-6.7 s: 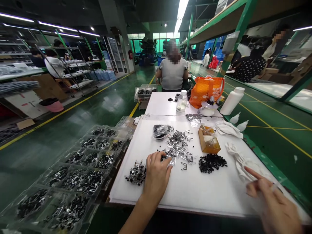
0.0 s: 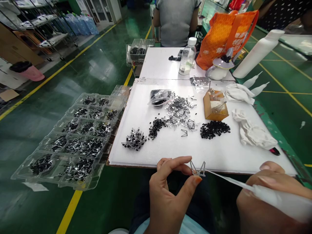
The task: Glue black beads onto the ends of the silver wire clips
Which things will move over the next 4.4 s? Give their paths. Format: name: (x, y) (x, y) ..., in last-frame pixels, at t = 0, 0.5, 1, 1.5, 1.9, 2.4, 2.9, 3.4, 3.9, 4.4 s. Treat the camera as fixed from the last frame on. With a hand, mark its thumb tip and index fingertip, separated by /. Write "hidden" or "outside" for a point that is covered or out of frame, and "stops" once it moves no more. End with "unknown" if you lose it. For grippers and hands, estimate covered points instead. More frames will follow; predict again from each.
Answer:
white needle-tip glue bottle: hidden (282, 205) (272, 169) (172, 126) (168, 126) (206, 150) (225, 178) (226, 182) (228, 188) (228, 184)
silver wire clip: (198, 170) (198, 169) (197, 169) (188, 172) (190, 174) (184, 170) (187, 165) (197, 169) (203, 174) (205, 175)
small black bead: hidden hidden hidden hidden hidden hidden (221, 164) (215, 167) (206, 177) (204, 177)
left hand: (197, 173)/(192, 160) (197, 173)/(192, 160) (195, 171)/(190, 158) (184, 172)/(185, 157) (181, 172)/(186, 167) (177, 168)/(182, 167) (182, 168)/(186, 167) (193, 174)/(196, 172) (196, 176)/(203, 174) (201, 178)/(206, 175)

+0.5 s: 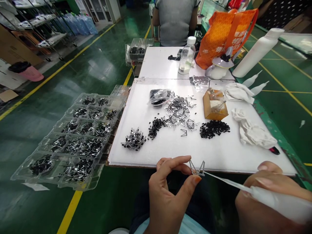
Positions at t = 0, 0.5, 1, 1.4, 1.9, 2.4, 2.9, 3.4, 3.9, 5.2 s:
white needle-tip glue bottle: (282, 204) (272, 169) (171, 126) (168, 126) (205, 150) (225, 178) (225, 181) (228, 187) (227, 184) (241, 113)
silver wire clip: (197, 169) (196, 168) (187, 172) (189, 174) (183, 170) (187, 165) (196, 169) (202, 174) (205, 175) (193, 174)
small black bead: hidden hidden hidden hidden hidden (220, 164) (215, 167) (206, 177) (204, 177) (190, 173)
left hand: (196, 173)/(191, 160) (195, 171)/(190, 158) (184, 172)/(184, 157) (180, 172)/(185, 167) (176, 168)/(181, 167) (182, 168)/(186, 167) (192, 174)/(196, 172) (196, 176)/(202, 174) (200, 178)/(205, 175) (186, 175)/(190, 175)
right hand: (299, 207)/(253, 186) (252, 154)/(239, 144) (166, 126)/(166, 129) (165, 125)/(165, 128) (191, 137)/(187, 137) (218, 163)/(216, 161) (211, 166)/(213, 164) (204, 178)/(209, 181) (204, 174)/(207, 180) (221, 104)/(224, 100)

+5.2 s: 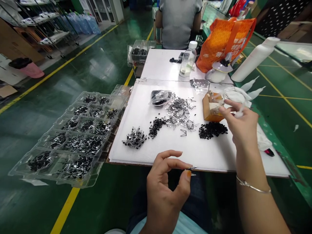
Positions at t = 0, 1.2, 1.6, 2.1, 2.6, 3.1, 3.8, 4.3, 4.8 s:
white needle-tip glue bottle: (238, 115) (275, 135) (238, 117) (220, 137) (220, 140) (233, 142) (228, 173) (223, 185) (220, 182)
silver wire clip: (192, 170) (187, 169) (193, 173) (195, 170) (192, 170) (188, 164) (188, 160) (186, 160) (193, 165)
small black bead: (189, 170) (184, 164) (191, 172) (191, 169) (186, 163) (184, 159) (181, 159) (180, 159) (186, 165)
small black bead: hidden hidden hidden hidden hidden hidden (229, 155) (222, 161) (216, 167)
left hand: (185, 171)/(190, 171) (183, 164)/(185, 168) (187, 172)/(189, 172) (194, 169)/(189, 170) (185, 160)/(184, 168) (186, 156)/(180, 150) (189, 160)/(184, 149) (188, 160)/(180, 149) (190, 166)/(188, 154)
right hand: (220, 106)/(223, 102) (267, 116)/(252, 116) (219, 111)/(222, 105) (207, 135)/(208, 137) (206, 138)/(208, 140) (215, 133)/(216, 134) (224, 154)/(226, 150) (222, 161)/(219, 162) (213, 165)/(216, 167)

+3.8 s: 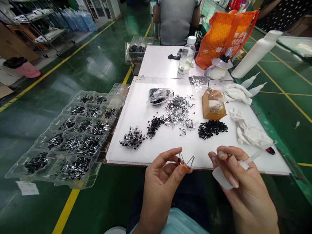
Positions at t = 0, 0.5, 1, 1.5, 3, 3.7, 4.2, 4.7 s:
white needle-tip glue bottle: (228, 175) (223, 188) (221, 185) (220, 187) (249, 120) (254, 164) (284, 132) (228, 146)
silver wire clip: (186, 162) (185, 162) (192, 167) (197, 170) (181, 160) (184, 164) (184, 164) (189, 169)
small black bead: (179, 161) (178, 160) (184, 167) hidden (174, 160) (177, 166) (177, 166) (184, 172)
small black bead: (229, 155) (222, 162) (216, 168) (202, 174) (187, 160) (191, 165) (191, 165) (193, 168)
left hand: (188, 161)/(182, 149) (186, 162)/(178, 150) (189, 168)/(186, 155) (187, 173)/(196, 167) (179, 161)/(175, 150) (180, 167)/(180, 155) (180, 168)/(180, 156) (181, 173)/(188, 162)
right hand: (224, 155)/(226, 150) (222, 162)/(220, 163) (213, 167)/(215, 168) (198, 174)/(203, 175) (226, 109)/(232, 101) (268, 140)/(250, 147) (279, 108)/(261, 111) (205, 146)/(198, 138)

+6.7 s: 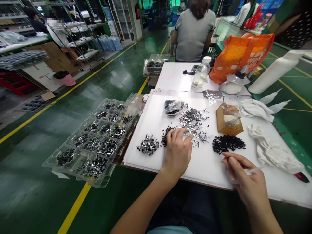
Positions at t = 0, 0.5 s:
left hand: (188, 142)/(193, 136) (198, 148)/(197, 145)
right hand: (229, 157)/(223, 155) (221, 158)/(216, 157)

